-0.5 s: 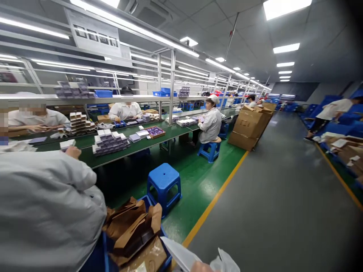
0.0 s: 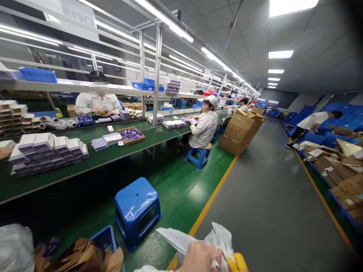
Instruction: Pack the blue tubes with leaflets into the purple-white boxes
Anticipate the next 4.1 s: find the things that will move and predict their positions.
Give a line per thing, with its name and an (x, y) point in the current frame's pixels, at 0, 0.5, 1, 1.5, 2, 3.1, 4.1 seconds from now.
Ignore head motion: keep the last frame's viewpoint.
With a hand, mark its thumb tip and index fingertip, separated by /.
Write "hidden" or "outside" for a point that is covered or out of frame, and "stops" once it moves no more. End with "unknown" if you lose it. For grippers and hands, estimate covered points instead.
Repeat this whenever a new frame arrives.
bunch of white wrapped sleeves: (209, 243) (185, 173) (175, 143) (166, 132) (159, 125) (154, 128) (155, 129)
left hand: (216, 254)/(212, 259) (185, 170)/(186, 173) (172, 137)/(173, 141) (161, 128)/(163, 131) (153, 123)/(154, 124) (151, 132)/(148, 132) (150, 130)/(145, 133)

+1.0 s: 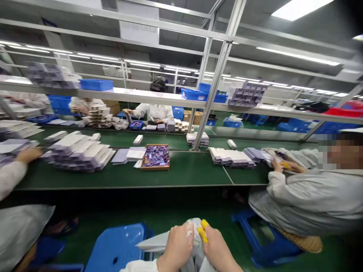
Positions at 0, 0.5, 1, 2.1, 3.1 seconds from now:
bunch of white wrapped sleeves: (194, 243) (195, 182) (196, 156) (191, 155) (191, 157)
left hand: (190, 224)/(190, 234) (189, 170)/(191, 177) (189, 148)/(190, 150) (181, 161)/(178, 159) (181, 157)/(174, 158)
right hand: (207, 236)/(200, 236) (196, 172)/(196, 173) (194, 148)/(194, 147) (199, 156)/(199, 154) (200, 154)/(204, 155)

